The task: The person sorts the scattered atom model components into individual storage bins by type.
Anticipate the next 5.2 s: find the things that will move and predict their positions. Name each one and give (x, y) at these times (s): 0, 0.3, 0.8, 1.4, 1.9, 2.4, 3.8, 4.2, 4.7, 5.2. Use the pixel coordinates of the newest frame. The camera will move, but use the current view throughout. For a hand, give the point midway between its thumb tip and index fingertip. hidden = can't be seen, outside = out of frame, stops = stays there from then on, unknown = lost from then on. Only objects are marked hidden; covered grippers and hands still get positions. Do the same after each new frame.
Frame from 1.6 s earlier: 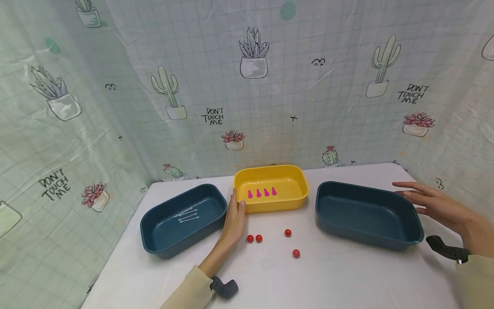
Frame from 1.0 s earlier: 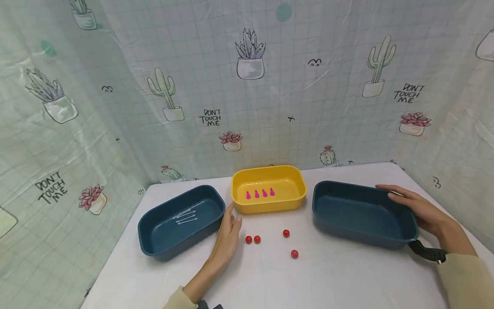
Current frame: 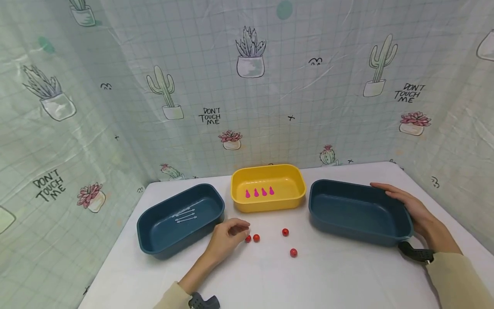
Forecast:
small red atom ball: (248, 239) (248, 239) (248, 238) (248, 235) (248, 234) (248, 228) (285, 195) (304, 187) (322, 185) (343, 188)
left hand: (248, 229) (249, 235) (249, 239) (250, 237) (249, 235) (248, 229) (285, 196) (303, 190) (320, 188) (341, 192)

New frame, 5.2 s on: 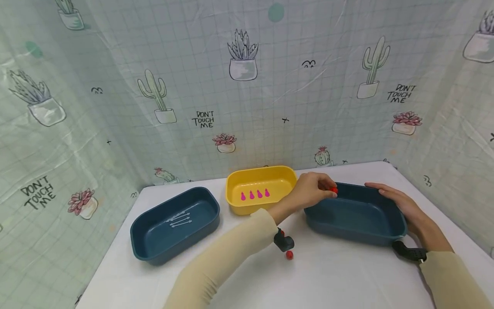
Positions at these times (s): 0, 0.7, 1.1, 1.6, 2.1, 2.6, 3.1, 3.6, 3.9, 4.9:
small red atom ball: (334, 191) (345, 197) (348, 203) (346, 206) (348, 207) (379, 229) stops
left hand: (335, 192) (346, 198) (348, 203) (346, 207) (348, 209) (348, 208) (348, 207) (349, 199) (340, 191) (276, 200)

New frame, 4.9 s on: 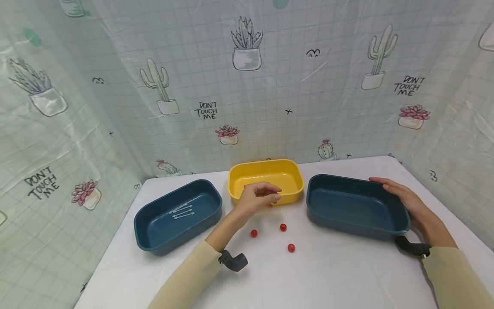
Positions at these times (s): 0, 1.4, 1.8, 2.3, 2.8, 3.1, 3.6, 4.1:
small red atom ball: (254, 233) (254, 233) (255, 232) (255, 230) (256, 228) (257, 225) (257, 218) (275, 200)
left hand: (279, 194) (256, 225) (256, 229) (256, 231) (257, 228) (256, 225) (259, 219) (276, 202)

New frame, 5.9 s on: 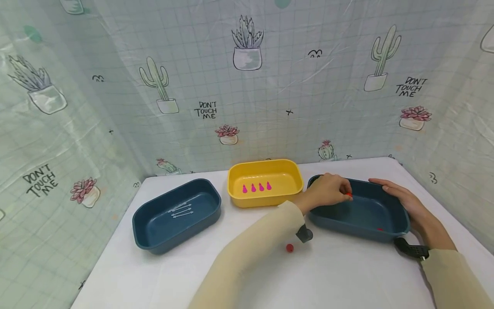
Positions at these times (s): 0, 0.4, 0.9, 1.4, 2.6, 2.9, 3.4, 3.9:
small red atom ball: (349, 196) (354, 199) (355, 204) (353, 206) (363, 215) (362, 215) (356, 213) (356, 213)
left hand: (351, 199) (355, 201) (356, 207) (354, 208) (363, 211) (364, 211) (354, 204) (328, 197)

